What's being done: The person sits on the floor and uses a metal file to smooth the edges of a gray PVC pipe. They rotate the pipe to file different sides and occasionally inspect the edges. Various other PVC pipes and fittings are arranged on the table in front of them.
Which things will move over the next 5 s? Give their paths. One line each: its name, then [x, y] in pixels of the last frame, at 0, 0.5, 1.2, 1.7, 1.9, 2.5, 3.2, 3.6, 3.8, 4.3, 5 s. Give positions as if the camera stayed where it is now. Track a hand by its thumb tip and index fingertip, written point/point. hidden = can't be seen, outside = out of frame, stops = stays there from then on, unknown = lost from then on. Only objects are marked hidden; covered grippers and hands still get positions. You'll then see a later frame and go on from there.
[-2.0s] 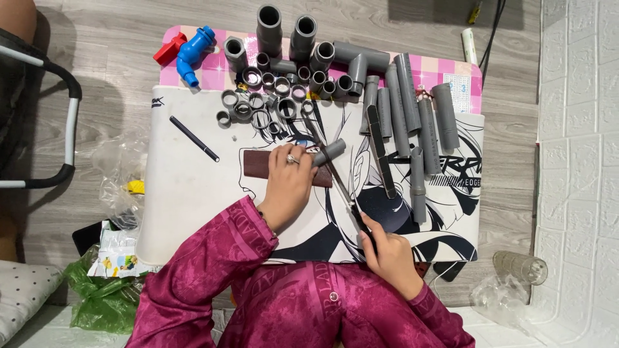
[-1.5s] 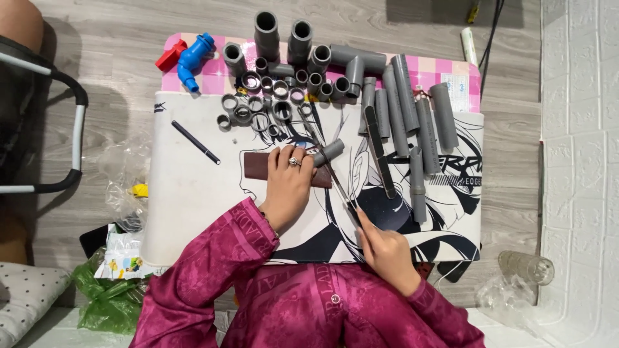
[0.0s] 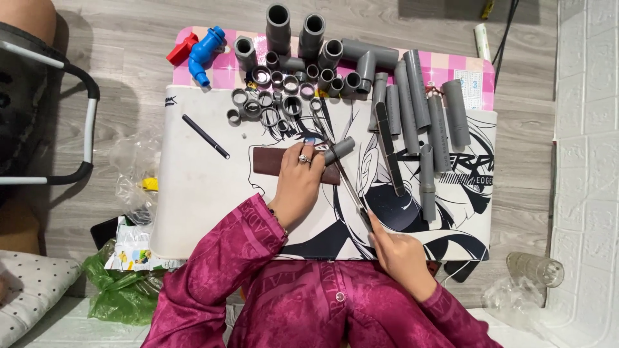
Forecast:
short gray PVC pipe: [336, 152] [338, 152] [338, 152] [336, 148] [336, 151] [337, 163] [353, 163] [344, 144] [350, 144] [347, 153] [357, 139]
black-handled metal file (saw-like blade): [348, 184] [346, 178] [346, 177] [348, 178] [349, 183] [360, 187] [336, 161] [330, 149] [322, 145] [318, 163] [358, 141]
left hand: [321, 167]/[322, 155] [320, 170]/[325, 156] [324, 164]/[325, 155] [322, 164]/[323, 152] [323, 165]/[323, 154] [350, 187]/[339, 186] [367, 176]/[354, 185] [361, 168]/[353, 179] [360, 169]/[357, 173] [370, 176]/[361, 183] [357, 160]/[357, 156]
right hand: [373, 233]/[372, 209] [374, 225]/[373, 201] [373, 223]/[364, 199] [374, 225]/[365, 199] [375, 232]/[368, 210] [399, 207]/[413, 213] [413, 154]/[417, 177] [412, 127]/[414, 150] [405, 132]/[408, 154] [397, 133]/[404, 154] [407, 128]/[418, 154]

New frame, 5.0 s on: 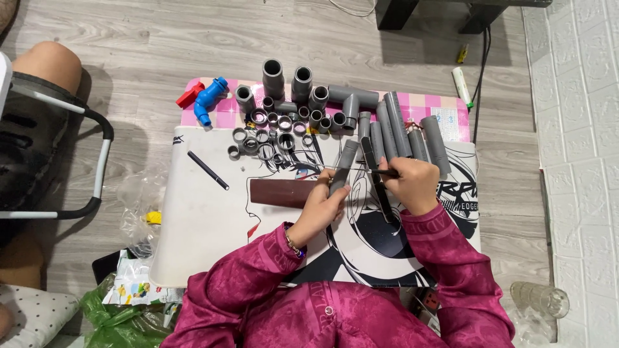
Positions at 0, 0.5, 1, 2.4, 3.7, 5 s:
short gray PVC pipe: [342, 168] [329, 154] [318, 155] [324, 147] [339, 169] [341, 178]
black-handled metal file (saw-like blade): [343, 170] [354, 161] [336, 155] [344, 154] [327, 168] [321, 189]
left hand: [344, 186]/[343, 183] [331, 173]/[337, 165] [332, 173]/[326, 171] [324, 163]/[329, 164] [354, 189]/[345, 189] [356, 189]/[337, 200]
right hand: [385, 157]/[397, 179] [397, 146]/[405, 165] [399, 144]/[404, 163] [392, 146]/[398, 167] [381, 149]/[391, 170] [381, 156]/[391, 174]

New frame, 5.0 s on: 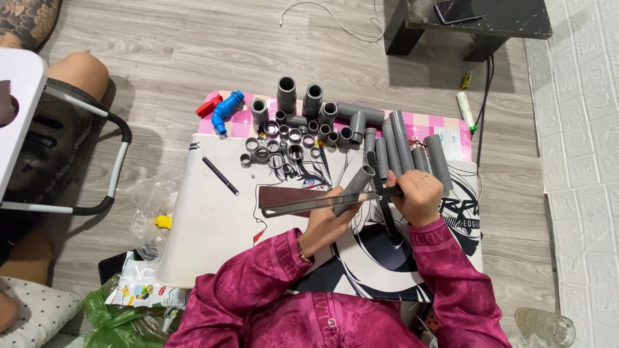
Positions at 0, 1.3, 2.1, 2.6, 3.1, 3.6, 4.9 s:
short gray PVC pipe: [353, 189] [342, 167] [342, 174] [341, 178] [337, 171] [323, 162] [323, 163]
black-handled metal file (saw-like blade): [332, 201] [356, 172] [351, 173] [349, 179] [339, 171] [346, 145] [350, 168]
left hand: [367, 199]/[348, 210] [339, 183]/[344, 187] [354, 195]/[344, 203] [358, 207]/[336, 214] [349, 196]/[339, 201] [318, 181]/[309, 174] [334, 183]/[332, 174]
right hand: [390, 172]/[400, 190] [390, 174]/[403, 188] [380, 177]/[391, 192] [373, 184]/[384, 194] [376, 176]/[387, 191] [379, 180]/[391, 196] [396, 164]/[404, 182]

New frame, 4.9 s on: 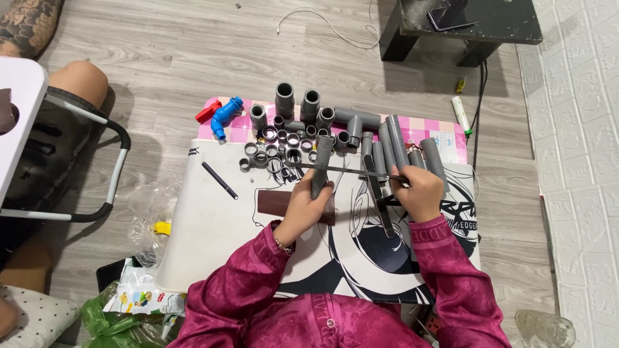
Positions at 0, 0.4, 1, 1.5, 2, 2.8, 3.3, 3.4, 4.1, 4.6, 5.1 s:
short gray PVC pipe: [321, 166] [327, 173] [335, 176] [338, 178] [338, 174] [322, 165] [335, 171] stops
black-handled metal file (saw-like blade): [348, 171] [348, 176] [357, 177] [358, 176] [359, 174] [367, 169] [359, 173] [358, 173] [355, 169] stops
left hand: [332, 186]/[330, 177] [343, 191]/[336, 197] [350, 195]/[337, 207] [336, 191]/[348, 192] [334, 188]/[350, 186] [332, 174]/[331, 180] [340, 188]/[339, 192] stops
right hand: [394, 167]/[402, 184] [398, 167]/[403, 184] [405, 161]/[411, 179] [404, 160]/[411, 179] [403, 163]/[411, 183] [406, 164]/[413, 182] [404, 162]/[412, 180] [402, 162]/[410, 181] [389, 169]/[398, 177] stops

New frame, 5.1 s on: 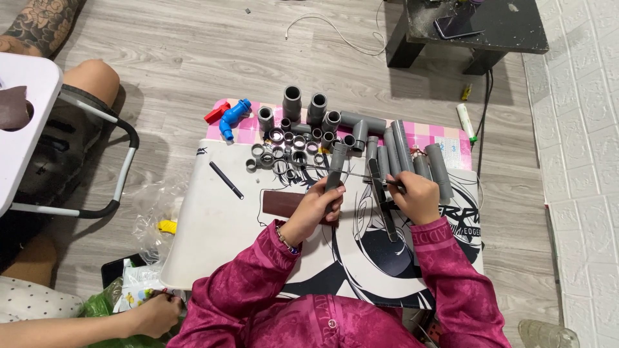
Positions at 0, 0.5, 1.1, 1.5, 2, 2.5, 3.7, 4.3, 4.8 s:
short gray PVC pipe: [335, 173] [334, 170] [334, 172] [334, 173] [333, 178] [334, 178] [338, 190] [342, 192] [328, 180]
black-handled metal file (saw-like blade): [356, 176] [388, 167] [405, 154] [406, 121] [349, 187] [344, 179] [329, 193] [328, 201] [348, 183]
left hand: [342, 188]/[342, 191] [340, 187]/[342, 188] [341, 188]/[341, 190] [341, 189]/[341, 191] [340, 192]/[340, 194] [346, 194]/[344, 195] [352, 204]/[349, 214] [358, 206]/[340, 225] [344, 194]/[337, 206]
right hand: [387, 175]/[397, 183] [404, 171]/[404, 172] [409, 167]/[412, 172] [415, 173]/[420, 169] [391, 195]/[385, 183] [388, 189]/[385, 177] [381, 195]/[386, 180] [390, 183]/[387, 177] [396, 180]/[409, 181]

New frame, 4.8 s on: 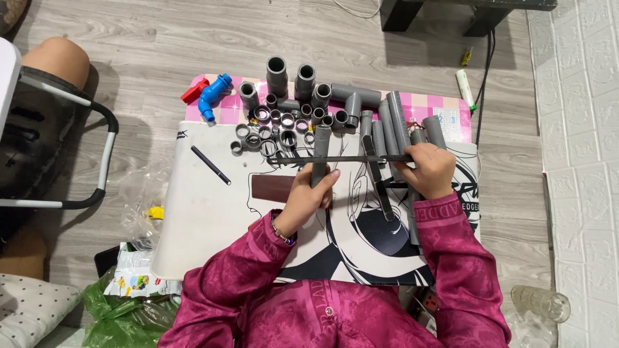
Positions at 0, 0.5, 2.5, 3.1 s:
short gray PVC pipe: [320, 158] [343, 175] [343, 173] [340, 177]
black-handled metal file (saw-like blade): [342, 159] [324, 180] [329, 180] [328, 188]
left hand: [337, 171]/[330, 184] [359, 187]/[345, 199] [358, 188]/[349, 196] [363, 188]/[351, 200]
right hand: [393, 153]/[406, 154] [391, 153]/[399, 170] [397, 150]/[403, 167] [383, 158]/[398, 165]

